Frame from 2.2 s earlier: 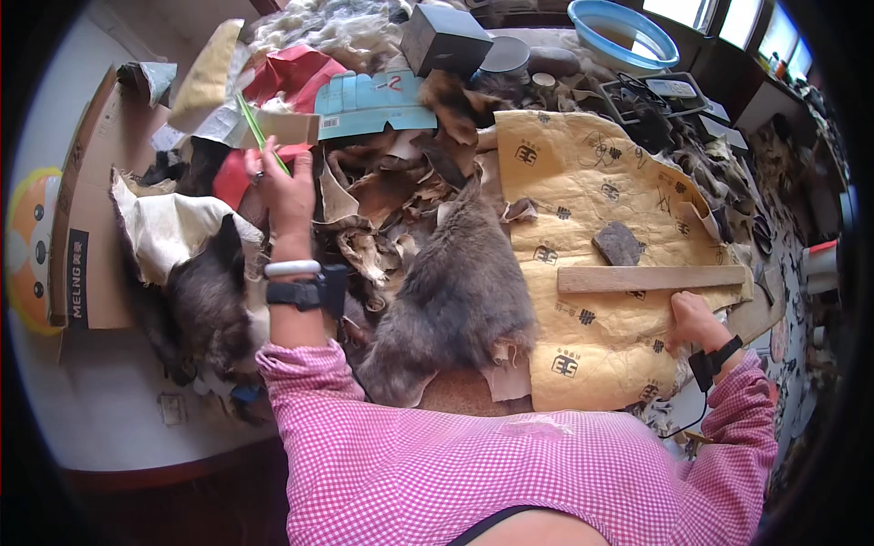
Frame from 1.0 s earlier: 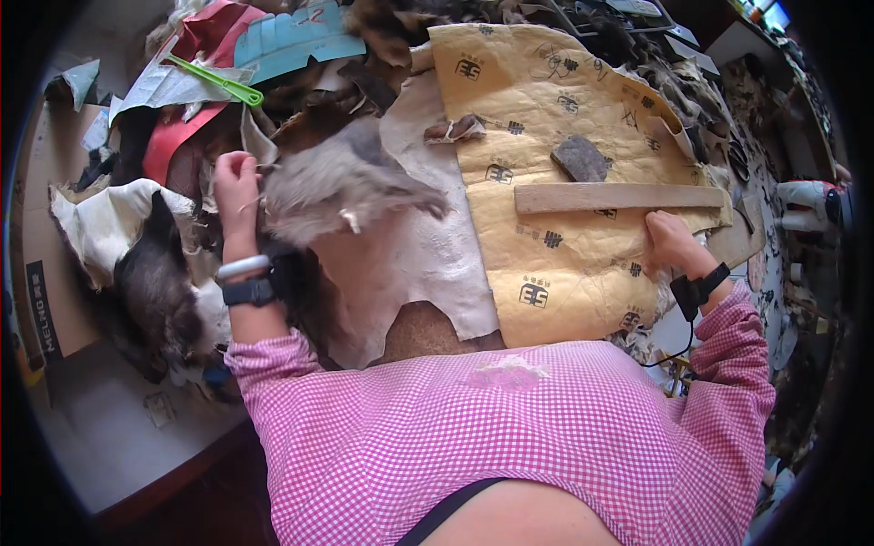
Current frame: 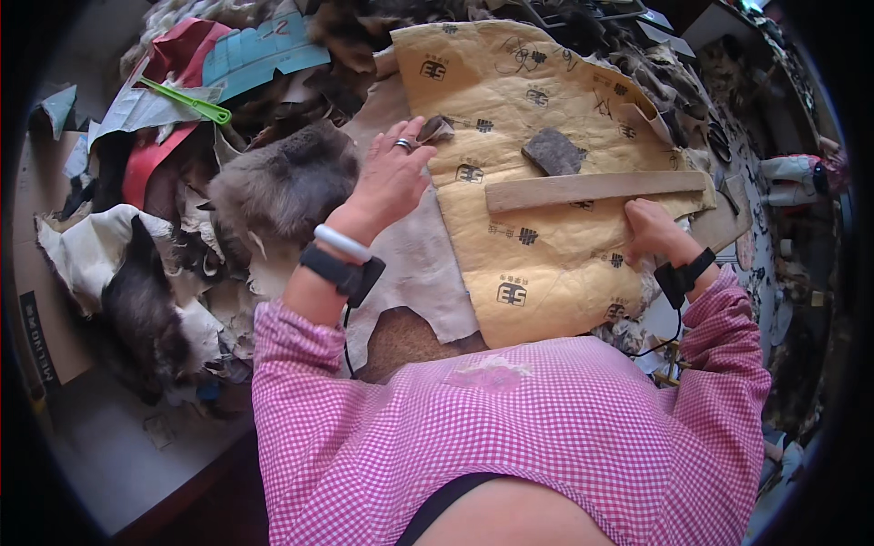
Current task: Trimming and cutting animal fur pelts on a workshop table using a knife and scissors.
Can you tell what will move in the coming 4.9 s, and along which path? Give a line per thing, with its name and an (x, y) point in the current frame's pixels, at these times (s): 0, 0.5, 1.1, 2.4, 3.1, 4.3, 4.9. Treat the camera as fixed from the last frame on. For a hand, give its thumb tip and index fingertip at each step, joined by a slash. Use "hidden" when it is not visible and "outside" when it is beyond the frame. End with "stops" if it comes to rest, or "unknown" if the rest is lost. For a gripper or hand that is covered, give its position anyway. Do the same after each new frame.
small curled fur scrap: (434, 128) (278, 69) hidden hidden hidden hidden hidden
left hand: (418, 176)/(430, 149) (293, 102)/(283, 82) (392, 64)/(362, 54) (412, 71)/(406, 71) (434, 80)/(432, 52) (409, 101)/(402, 63) (354, 79)/(334, 41)

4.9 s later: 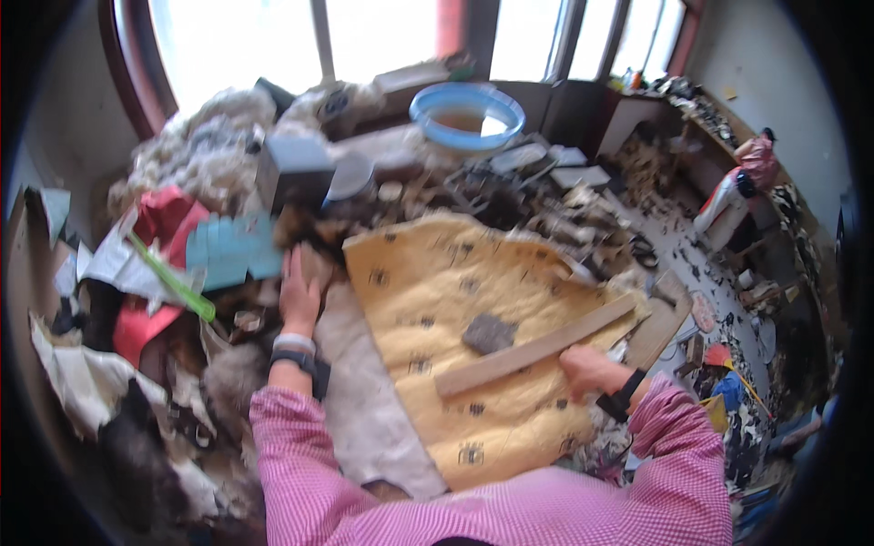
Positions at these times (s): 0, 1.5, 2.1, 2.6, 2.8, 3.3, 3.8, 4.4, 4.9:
yellow pattern sheet: (471, 344) (471, 344) (471, 344) (471, 344) (465, 364) (480, 365) (481, 366) (486, 374) (493, 376)
left hand: (314, 282)/(296, 246) (390, 424)/(378, 411) (413, 417)/(386, 384) (444, 471)/(422, 448) (428, 463)/(398, 452) (432, 439)/(398, 418) (420, 451)/(414, 434) (434, 476)/(432, 464) (454, 481)/(452, 466)
right hand: (576, 399)/(573, 378) (570, 393)/(568, 370) (571, 390)/(569, 365) (562, 393)/(564, 368) (560, 394)/(559, 370) (561, 388)/(561, 371) stops

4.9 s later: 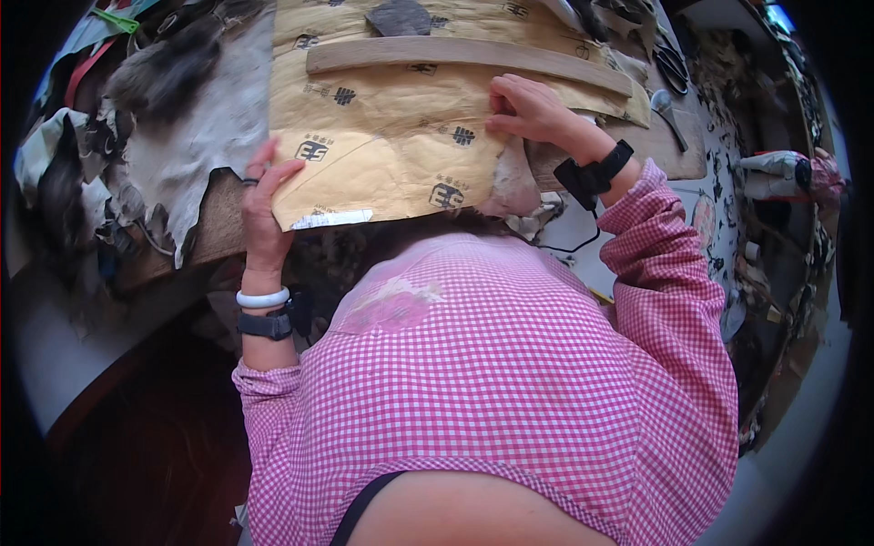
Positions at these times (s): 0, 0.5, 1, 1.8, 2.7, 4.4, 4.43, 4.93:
yellow pattern sheet: (407, 79) (404, 75) (399, 76) (392, 61) (413, 62) stops
curved-blade metal fur knife: (666, 113) (666, 113) (666, 113) (666, 113) (666, 113) (648, 52) (647, 45) (629, 24)
left hand: (298, 186)/(299, 163) (292, 204)/(293, 186) (289, 223)/(296, 208) (296, 225)/(297, 222) (340, 183)/(321, 139) stops
right hand: (491, 126)/(503, 105) (493, 125)/(505, 107) (494, 125)/(507, 108) (494, 127)/(504, 110) (477, 128)/(483, 110) (693, 56)/(688, 51) (698, 49)/(688, 42) outside

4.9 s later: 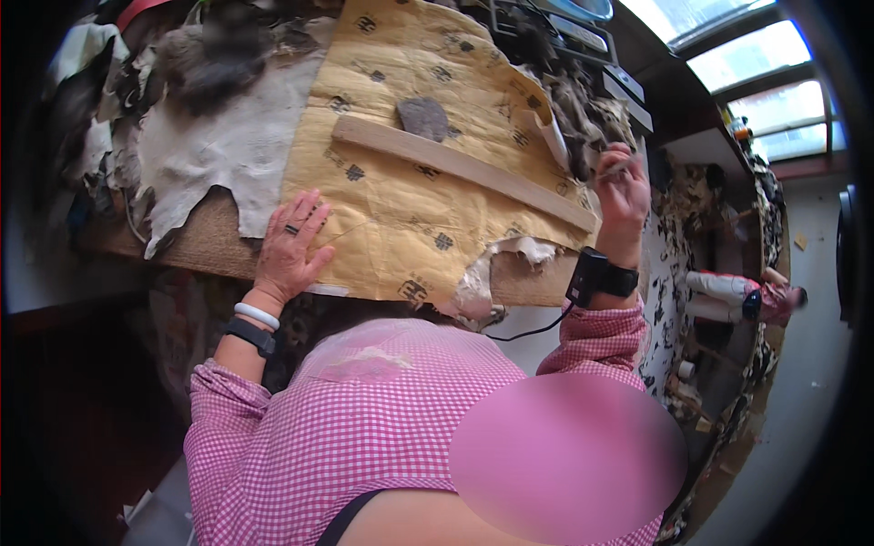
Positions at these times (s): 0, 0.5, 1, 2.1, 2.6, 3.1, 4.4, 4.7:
curved-blade metal fur knife: (610, 171) (485, 152) (305, 162) (280, 237) (285, 231) (285, 219) (298, 175) (296, 178)
left hand: (328, 249)/(324, 206) (306, 249)/(308, 216) (260, 239)/(263, 224) (271, 230)/(272, 224) (269, 237)/(272, 227) (264, 238)/(264, 231) (253, 194)/(262, 185) (254, 194)/(262, 187)
right hand: (637, 150)/(629, 152) (511, 121)/(505, 130) (319, 151)/(316, 162) (280, 258)/(282, 234) (278, 266)/(281, 230) (278, 250)/(282, 214) (286, 206)/(299, 180) (283, 211)/(294, 186)

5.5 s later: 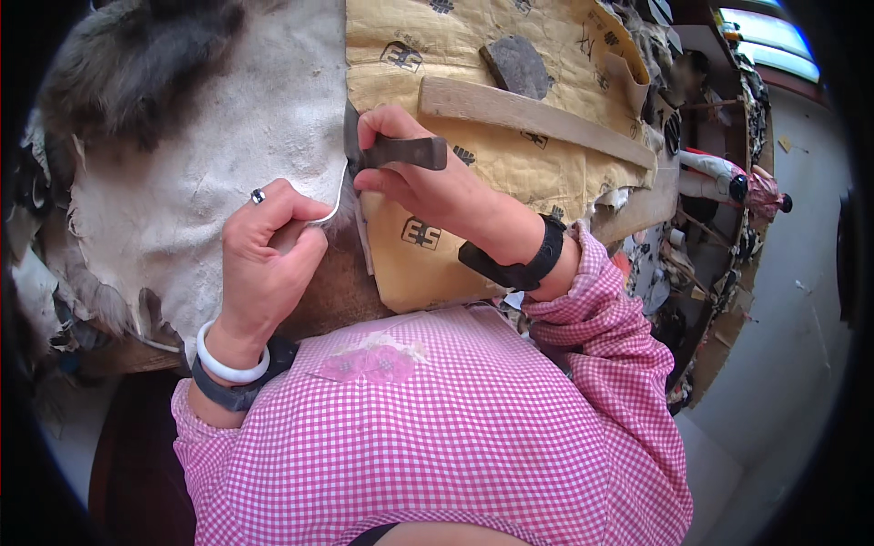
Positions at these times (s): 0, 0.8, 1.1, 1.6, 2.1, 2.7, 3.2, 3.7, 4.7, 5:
large pelt with pale skin side: (218, 171) (238, 139) (267, 131) (224, 161) (213, 170) (206, 147) (193, 134) (225, 104) (272, 114) (279, 111)
curved-blade metal fur knife: (385, 152) (372, 76) (390, 44) (421, 43) (387, 76) (375, 60) (375, 10) outside outside outside
left hand: (309, 231)/(318, 220) (283, 220)/(298, 205) (285, 218)/(310, 214) (314, 143)/(319, 99) (296, 124)/(302, 102) (293, 124)/(300, 109) (274, 104)/(284, 84) (251, 77)/(274, 61) (290, 20)/(294, 12) (292, 20)/(301, 10)
right hand: (360, 189)/(369, 150) (347, 111)/(355, 82) (356, 78)/(369, 54) (388, 73)/(401, 46) (365, 112)/(373, 75) (354, 96)/(362, 56) (351, 43)/(360, 8) (351, 1)/outside (359, 10)/outside (352, 21)/outside

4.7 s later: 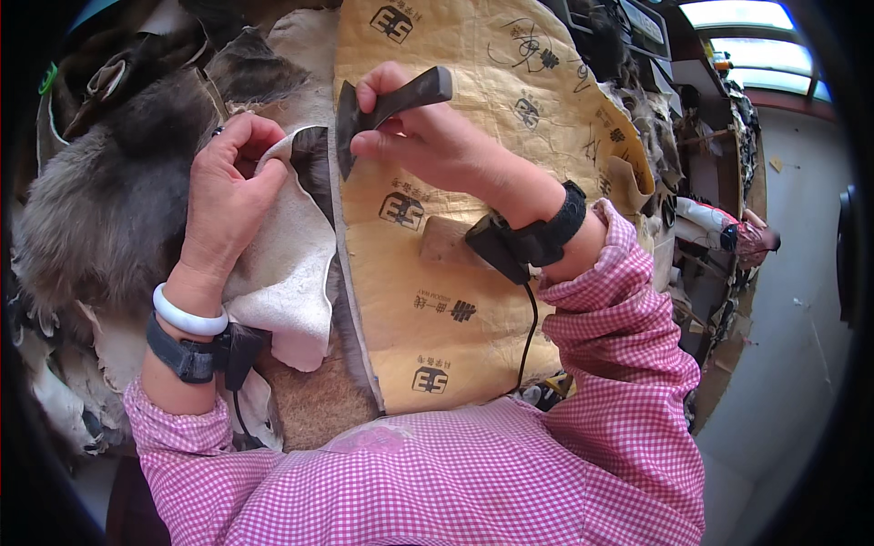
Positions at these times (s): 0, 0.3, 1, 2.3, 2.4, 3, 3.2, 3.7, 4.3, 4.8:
large pelt with pale skin side: (273, 259) (280, 256) (283, 247) (255, 228) (253, 229) (130, 255) (105, 265) (134, 295) stops
curved-blade metal fur knife: (382, 109) (373, 117) (366, 53) outside outside (451, 6) (566, 126) (582, 230) (586, 269) (580, 264)
left hand: (279, 156)/(282, 146) (281, 158)/(289, 142) (262, 155)/(273, 133) (205, 146)/(217, 121) (197, 147)/(210, 122) unknown
right hand: (354, 153)/(365, 116) (346, 166)/(354, 127) (339, 96)/(351, 56) (334, 24)/outside (333, 22)/outside (442, 7)/outside (560, 147)/(571, 124) (582, 242)/(590, 225) (586, 278)/(593, 260) (581, 272)/(588, 257)

